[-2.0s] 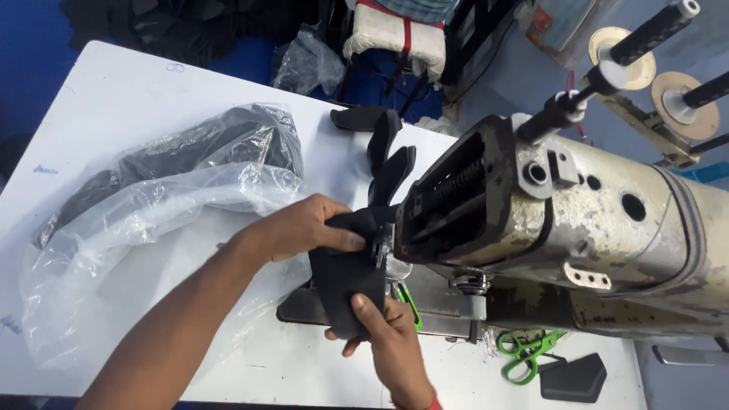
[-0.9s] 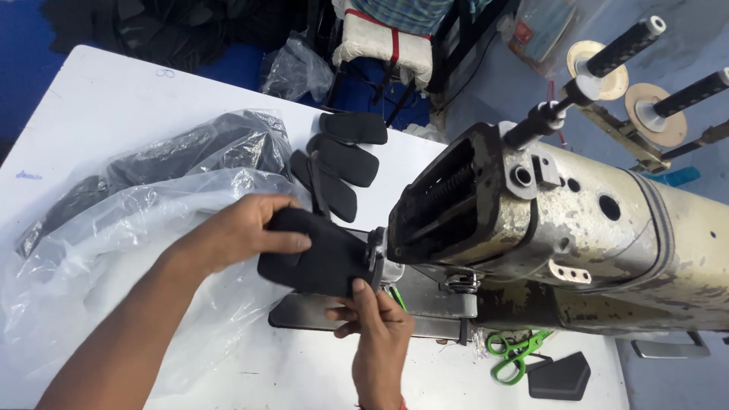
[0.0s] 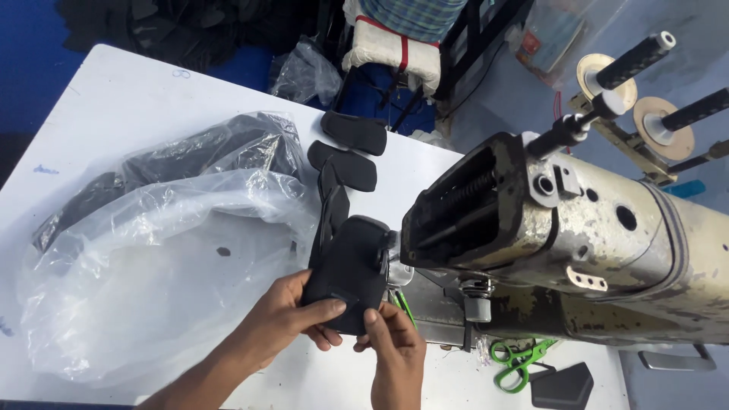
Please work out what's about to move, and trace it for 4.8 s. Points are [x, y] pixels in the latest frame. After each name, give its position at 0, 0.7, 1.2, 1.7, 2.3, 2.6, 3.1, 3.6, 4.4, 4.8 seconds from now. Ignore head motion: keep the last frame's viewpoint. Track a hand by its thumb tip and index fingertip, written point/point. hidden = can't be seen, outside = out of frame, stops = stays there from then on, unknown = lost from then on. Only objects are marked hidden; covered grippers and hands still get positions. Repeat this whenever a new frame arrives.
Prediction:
black padded fabric piece: [347, 273] [359, 246] [367, 250] stops
clear plastic bag of black pieces: [171, 245] [171, 245] [194, 261] [188, 261] [198, 293] [199, 309] [165, 286] stops
black padded fabric piece: hidden hidden hidden hidden [225, 321] [225, 321] [245, 321] [304, 395] [355, 330] [359, 298]
left hand: [341, 303]/[343, 295] [336, 237]/[324, 235] [249, 144]/[239, 147] [222, 113]/[221, 126] [244, 170]/[228, 149] [235, 185]/[216, 153] [242, 357]/[209, 318] [295, 380]/[315, 333] [352, 327]/[350, 307] [363, 274]/[358, 274]
right hand: [373, 313]/[367, 307] [338, 313]/[333, 317] [302, 352]/[303, 349] [243, 372]/[256, 335] [271, 348]/[277, 318] [276, 343]/[281, 322] [257, 338]/[262, 334] [325, 392]/[322, 356] [381, 349]/[372, 353] [387, 313]/[375, 319]

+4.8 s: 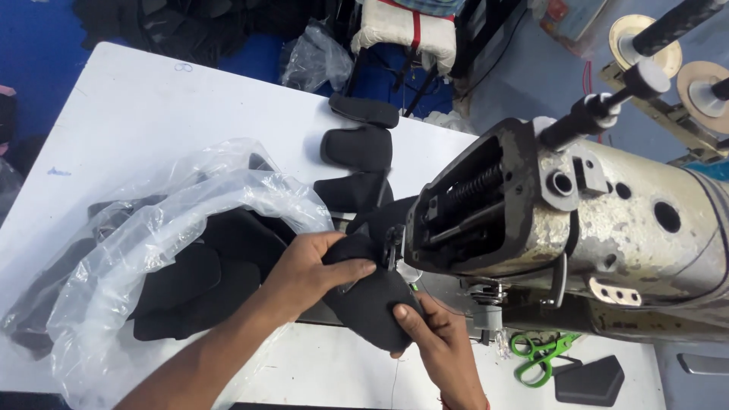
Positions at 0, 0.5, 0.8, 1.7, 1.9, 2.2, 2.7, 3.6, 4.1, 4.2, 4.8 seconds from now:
black padded fabric piece: [368, 292] [375, 290] [367, 282] [343, 246] [340, 253] [344, 284] [363, 264] [380, 233] stops
black padded fabric piece: hidden hidden hidden hidden hidden hidden hidden [253, 231] [239, 251] [257, 268] [357, 319]
left hand: [371, 267]/[367, 266] [377, 260]/[375, 252] [380, 251]/[381, 240] [338, 237]/[336, 222] [330, 249]/[329, 235] [326, 306]/[340, 286] [354, 287]/[360, 277] [302, 245]/[289, 224] [207, 260]/[208, 238] [236, 287]/[228, 265] [322, 332]/[339, 294]
right hand: [400, 306]/[389, 312] [396, 306]/[387, 313] [382, 306]/[366, 311] [391, 281]/[372, 292] [382, 281]/[365, 295] [389, 286]/[376, 285] [384, 313]/[378, 310] [363, 317]/[357, 318] [352, 331]/[346, 337] [372, 326]/[350, 338] [392, 352]/[393, 323]

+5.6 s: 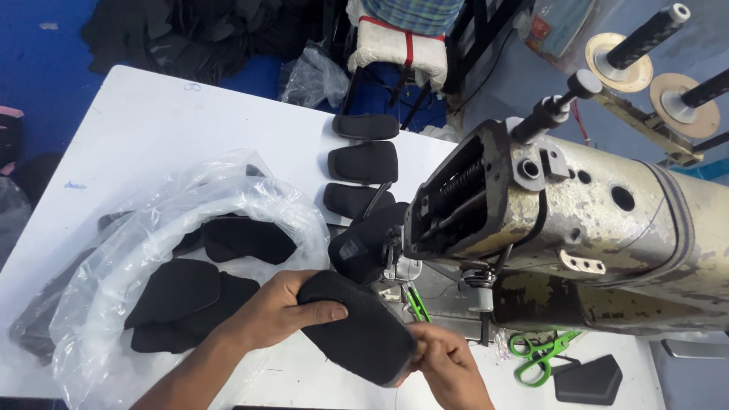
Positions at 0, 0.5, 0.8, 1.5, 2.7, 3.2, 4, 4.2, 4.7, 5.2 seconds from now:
black padded fabric piece: [357, 327] [368, 302] [367, 290] [364, 254] [343, 285] [355, 263] [370, 244] stops
black padded fabric piece: [249, 239] [249, 239] [249, 239] [249, 239] [249, 239] [249, 239] [254, 235] [245, 221] [277, 271] [345, 351]
left hand: [343, 313]/[350, 305] [365, 281]/[369, 278] [367, 263]/[368, 265] [378, 230]/[380, 223] [330, 312]/[339, 307] [348, 282]/[352, 285] [281, 225]/[272, 219] [246, 235]/[238, 191] [262, 296]/[265, 278] [337, 353]/[347, 308]
right hand: [428, 337]/[399, 335] [398, 321]/[388, 328] [389, 310]/[378, 317] [365, 284]/[349, 293] [388, 291]/[378, 288] [373, 311]/[369, 309] [377, 316]/[368, 319] [376, 317]/[368, 320] [358, 331]/[346, 325] [372, 353]/[369, 318]

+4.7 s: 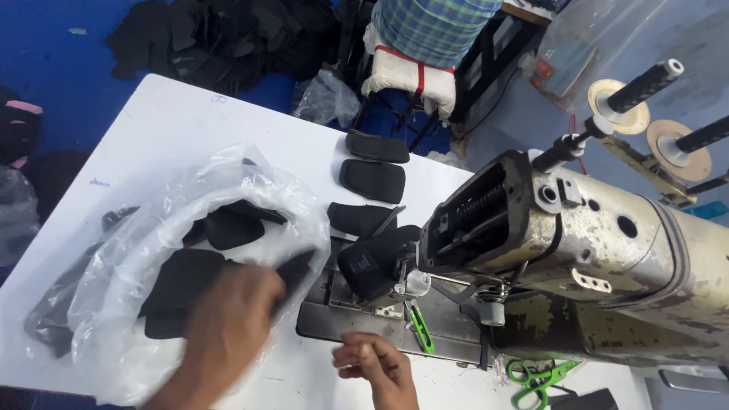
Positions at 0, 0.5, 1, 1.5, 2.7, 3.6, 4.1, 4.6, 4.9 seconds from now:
black padded fabric piece: [285, 282] [350, 367] [376, 345] [380, 309] [378, 249] [357, 305] [368, 278] [371, 261] [384, 258]
left hand: [271, 306]/[276, 289] [349, 365]/[357, 322] [376, 342]/[378, 315] [387, 284]/[385, 281] [393, 229]/[395, 217] [345, 326]/[353, 311] [364, 296]/[367, 289] [366, 283]/[363, 275] [339, 246]/[329, 239]
right hand: [360, 346]/[348, 340] [376, 368]/[373, 334] [398, 375]/[392, 357] [403, 329]/[393, 324] [376, 283]/[354, 292] [395, 305]/[386, 303] [390, 320]/[383, 319] [385, 310]/[378, 319] [364, 339]/[358, 340]

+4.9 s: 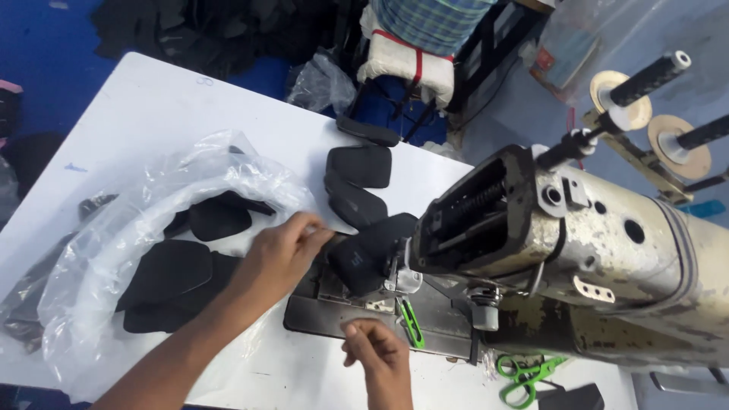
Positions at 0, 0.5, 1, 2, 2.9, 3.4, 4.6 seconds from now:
black padded fabric piece: [166, 273] [159, 265] [341, 344] [356, 327] [370, 292] [373, 285] [345, 257]
left hand: [327, 235]/[317, 228] [177, 272]/[183, 245] [326, 345]/[338, 297] [343, 317]/[351, 295] [370, 263]/[373, 263] [377, 254]/[377, 244] [335, 247]/[341, 229]
right hand: [352, 330]/[346, 331] [337, 346]/[332, 349] [368, 350]/[375, 332] [407, 353]/[389, 326] [395, 316]/[381, 321] [389, 304]/[370, 313] [387, 284]/[368, 297]

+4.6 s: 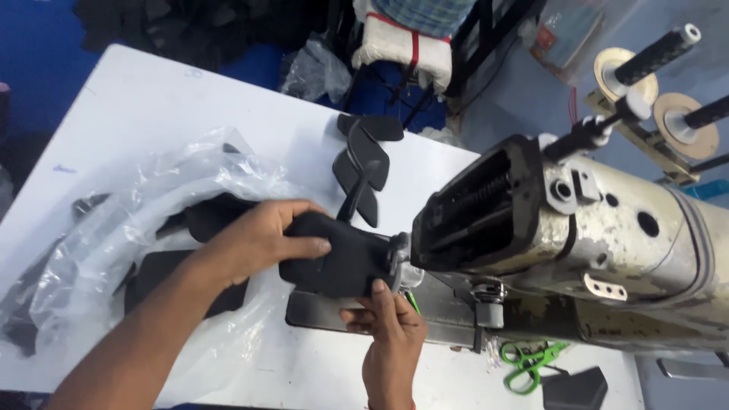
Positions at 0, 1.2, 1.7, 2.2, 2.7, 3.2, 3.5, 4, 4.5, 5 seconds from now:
black padded fabric piece: [338, 257] [356, 259] [367, 243] stops
black padded fabric piece: [177, 277] [177, 277] [177, 277] [190, 284] [333, 337] [369, 328] [368, 298] [367, 284] [370, 250] [336, 247]
left hand: [327, 248]/[334, 230] [349, 284]/[356, 278] [349, 235]/[345, 219] [237, 285]/[229, 246] [315, 338]/[319, 302] [361, 311]/[366, 303] [366, 272]/[365, 275] [374, 254]/[367, 255] [385, 227]/[388, 219] [334, 233]/[335, 217]
right hand: [383, 284]/[363, 297] [379, 296]/[370, 303] [353, 319]/[348, 322] [367, 337]/[360, 338] [373, 359]/[375, 335] [399, 352]/[389, 345] [393, 323]/[383, 324] [380, 308]/[365, 317] [366, 288]/[353, 297] [376, 286]/[361, 300]

